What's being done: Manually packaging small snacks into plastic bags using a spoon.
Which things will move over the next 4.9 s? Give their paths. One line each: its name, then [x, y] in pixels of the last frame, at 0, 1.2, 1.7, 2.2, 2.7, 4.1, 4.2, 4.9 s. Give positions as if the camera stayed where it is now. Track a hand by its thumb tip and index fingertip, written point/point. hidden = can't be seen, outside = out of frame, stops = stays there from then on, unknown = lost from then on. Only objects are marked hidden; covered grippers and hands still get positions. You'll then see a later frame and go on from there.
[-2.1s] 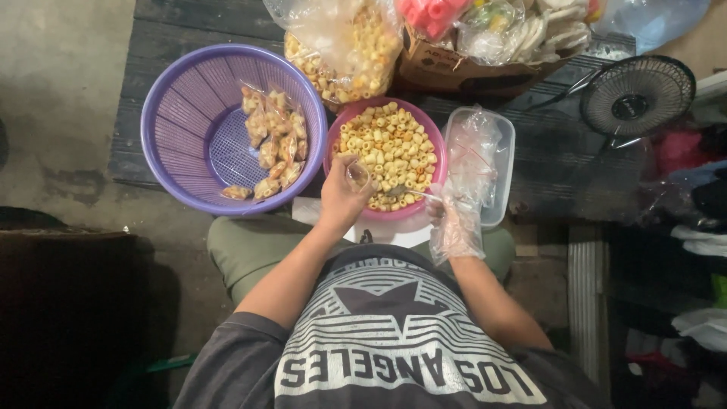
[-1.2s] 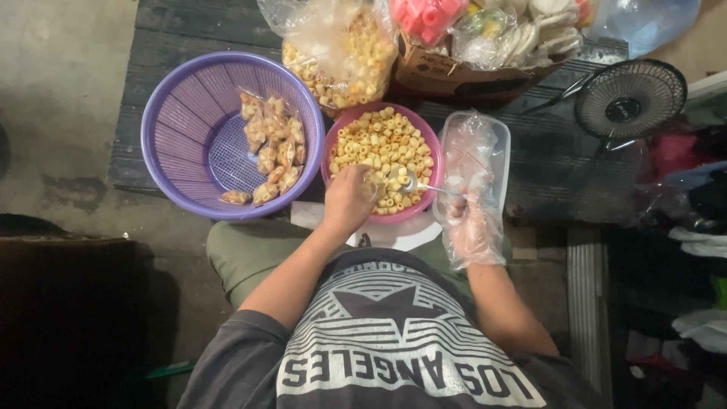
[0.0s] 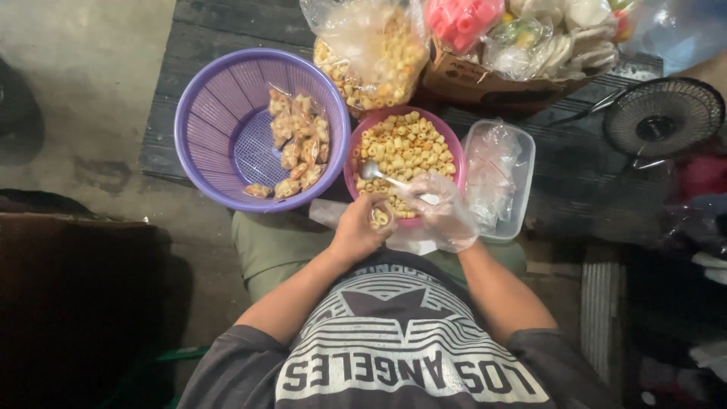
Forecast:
metal spoon: [394, 182] [442, 198] [449, 200] [455, 203] [464, 197] [458, 191] [474, 185] [456, 200]
small clear plastic snack bag: [381, 216] [383, 185] [381, 184] [386, 186] [395, 190] [399, 186] [394, 183] [381, 186]
left hand: [397, 226]/[387, 194] [394, 198]/[382, 167] [392, 196]/[380, 166] [395, 196]/[386, 165] [400, 205]/[398, 173] [408, 200]/[401, 166] [406, 189]/[401, 162] [374, 167]/[387, 155]
right hand: [399, 202]/[403, 195] [460, 193]/[452, 196] [469, 195]/[466, 202] [481, 200]/[469, 198] [499, 190]/[484, 194] [479, 206]/[484, 209] [488, 205]/[494, 209] [468, 198]/[469, 207]

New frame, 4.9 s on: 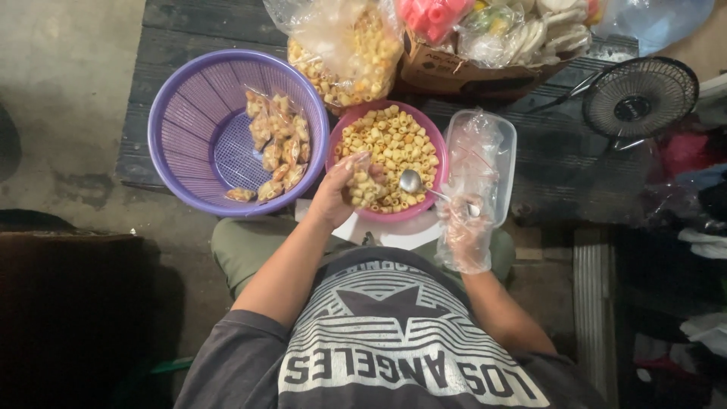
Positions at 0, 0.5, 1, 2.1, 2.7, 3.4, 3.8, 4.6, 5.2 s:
metal spoon: [437, 194] [428, 200] [437, 192] [431, 170] [394, 181] stops
small clear plastic snack bag: [362, 184] [358, 176] [365, 176] [378, 178] [375, 186] [393, 193] [392, 197] [394, 214] [248, 165]
left hand: [354, 165]/[366, 153] [368, 187]/[362, 156] [373, 188]/[367, 158] [393, 190]/[382, 159] [373, 167]/[376, 165] [407, 214]/[401, 183] [404, 221]/[398, 190] [392, 200]/[388, 197] [238, 159]/[233, 159]
right hand: [450, 191]/[452, 200] [427, 189]/[441, 201] [475, 190]/[463, 194] [423, 199]/[431, 181] [386, 209]/[388, 198] [403, 189]/[410, 188] [401, 195]/[406, 195] [392, 199]/[400, 193] [433, 194]/[430, 195]

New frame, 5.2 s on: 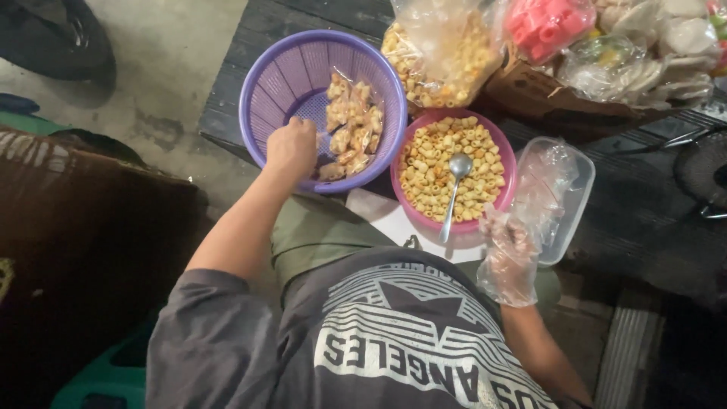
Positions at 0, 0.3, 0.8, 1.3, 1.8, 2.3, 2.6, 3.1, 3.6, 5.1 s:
metal spoon: [453, 195] [453, 195] [453, 195] [453, 195] [453, 195] [453, 195] [453, 195] [453, 195] hidden [473, 196]
small clear plastic snack bag: [317, 145] hidden hidden hidden hidden [334, 157] stops
small clear plastic snack bag: hidden hidden hidden hidden hidden hidden hidden [530, 208] [464, 193] [427, 171]
left hand: [308, 138]/[305, 136] [322, 156]/[320, 152] [333, 158]/[327, 153] [332, 157]/[324, 156] [333, 134]/[325, 124] [412, 190]/[415, 181] [425, 205]/[424, 198] [427, 211]/[432, 200] [492, 222]/[477, 151] [452, 185]/[435, 155]
right hand: [495, 217]/[492, 217] [495, 222]/[492, 223] [520, 218]/[518, 219] [564, 224]/[563, 226] [540, 202]/[555, 194] [530, 201]/[537, 205] [530, 173]/[542, 186] [525, 195]/[538, 178] [461, 213]/[473, 202] [510, 221]/[482, 215]

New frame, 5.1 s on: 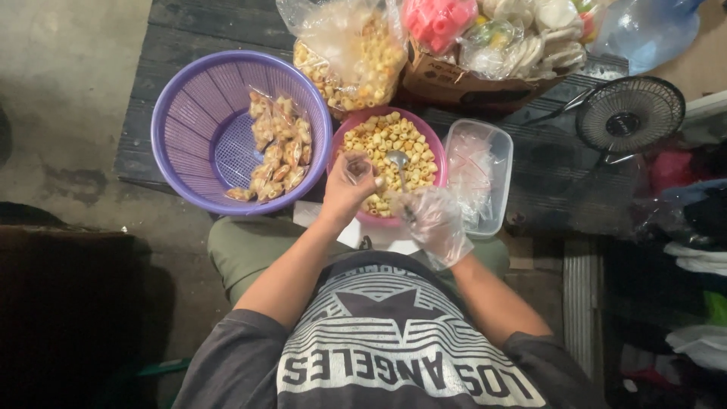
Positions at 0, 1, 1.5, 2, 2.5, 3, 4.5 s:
metal spoon: [403, 186] [435, 196] [447, 192] [416, 197] [440, 203] [427, 201] [426, 199]
small clear plastic snack bag: [359, 172] [372, 183] [379, 183] [390, 195] [366, 174] [364, 178] [388, 190]
left hand: [384, 180]/[363, 155] [386, 195]/[372, 164] [386, 192]/[379, 165] [402, 214]/[396, 177] [387, 185]/[366, 158] [383, 185]/[362, 160] [398, 206]/[386, 174]
right hand: [441, 203]/[415, 203] [470, 196]/[461, 194] [505, 190]/[486, 193] [469, 188]/[466, 193] [480, 206]/[474, 212] [448, 200]/[452, 206] [487, 193]/[474, 194]

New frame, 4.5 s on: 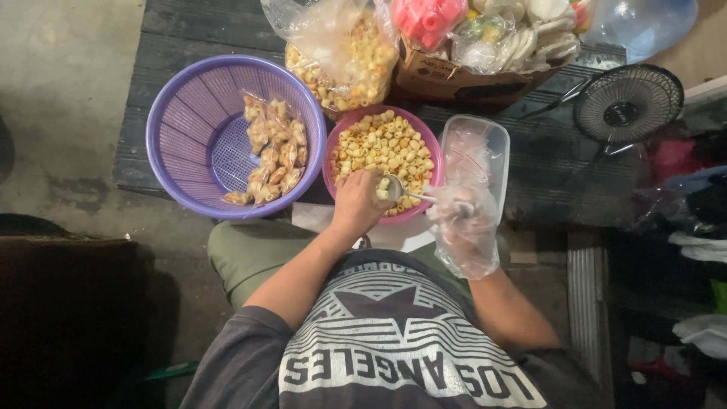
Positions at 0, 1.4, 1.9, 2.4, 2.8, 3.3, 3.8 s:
metal spoon: [423, 198] [440, 187] [443, 183] [419, 187] [430, 155] [419, 163] [437, 185]
small clear plastic snack bag: [384, 190] [369, 184] [375, 187] [379, 189] [369, 186] stops
left hand: [395, 205]/[381, 174] [383, 194]/[367, 167] [385, 196]/[374, 168] [396, 201]/[380, 174] [382, 196]/[366, 167] stops
right hand: [483, 190]/[470, 190] [475, 189]/[465, 187] [499, 175]/[478, 178] [415, 198]/[411, 195] [414, 166]/[410, 166] [432, 160]/[426, 166] [457, 182]/[450, 188]

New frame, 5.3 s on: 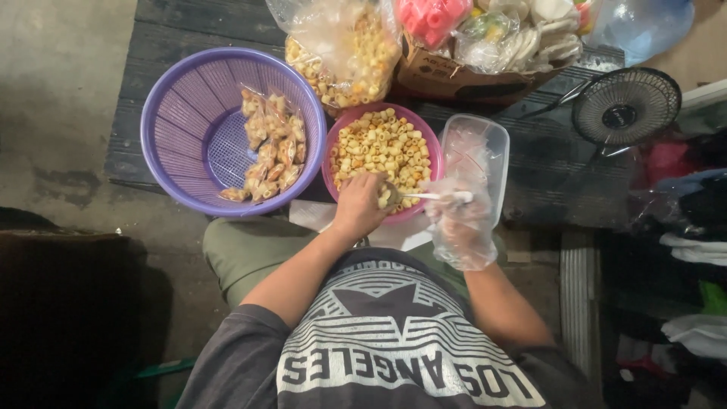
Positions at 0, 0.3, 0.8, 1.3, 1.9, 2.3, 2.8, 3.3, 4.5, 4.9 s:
metal spoon: [420, 195] [426, 193] [414, 195] [437, 204] [424, 194] [435, 194] [422, 196] [417, 198] [409, 204] [408, 204]
small clear plastic snack bag: [386, 197] [381, 193] [383, 194] [367, 183] [363, 183] [366, 183] [365, 182] [363, 181] [378, 196] [380, 196]
left hand: [395, 209]/[386, 178] [392, 205]/[382, 173] [393, 209]/[383, 173] [387, 196]/[368, 166] [379, 191]/[362, 163] [379, 194]/[363, 163] [378, 192]/[362, 164] [377, 192]/[361, 161] [388, 208]/[379, 176] [390, 212]/[381, 175]
right hand: [456, 190]/[464, 186] [448, 193]/[455, 189] [429, 194]/[436, 198] [472, 197]/[464, 203] [450, 198]/[438, 199] [459, 193]/[455, 202] [449, 199]/[438, 201] [448, 199]/[435, 200] [465, 190]/[466, 195] [460, 188]/[459, 195]

